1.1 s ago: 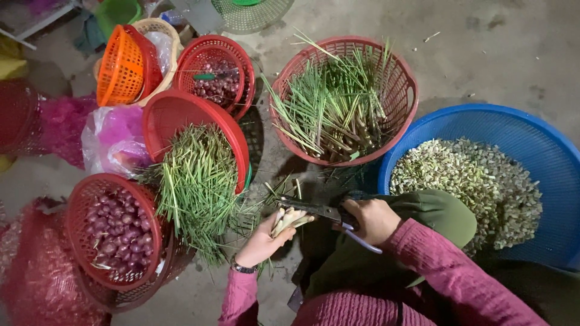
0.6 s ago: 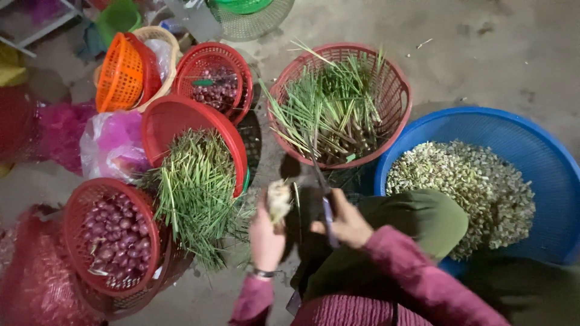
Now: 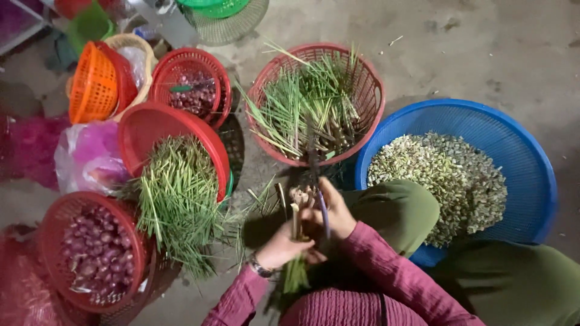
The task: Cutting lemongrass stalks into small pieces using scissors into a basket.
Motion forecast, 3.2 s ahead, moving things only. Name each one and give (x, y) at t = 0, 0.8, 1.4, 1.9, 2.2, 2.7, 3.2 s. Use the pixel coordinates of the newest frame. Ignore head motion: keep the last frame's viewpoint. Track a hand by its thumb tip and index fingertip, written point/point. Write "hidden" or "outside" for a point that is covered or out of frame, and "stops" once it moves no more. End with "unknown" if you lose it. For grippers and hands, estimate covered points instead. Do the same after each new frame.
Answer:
purple-handled scissors: (316, 179) (326, 169) (313, 175) (297, 178) (304, 185) (321, 187) (283, 183)
bunch of lemongrass stalks: (298, 226) (286, 207) (290, 199) (290, 198) (280, 198) (251, 199) (267, 195)
left hand: (310, 242)/(313, 223) (301, 219)/(294, 202) (301, 215)/(298, 193) (304, 207)/(299, 192) (301, 203)/(292, 193) (260, 190)/(265, 190) (279, 204)/(275, 191)
right hand: (302, 214)/(308, 183) (302, 196)/(310, 179) (294, 199)/(311, 176) (292, 206)/(306, 182) (304, 204)/(304, 185) (319, 204)/(318, 184) (280, 207)/(292, 192)

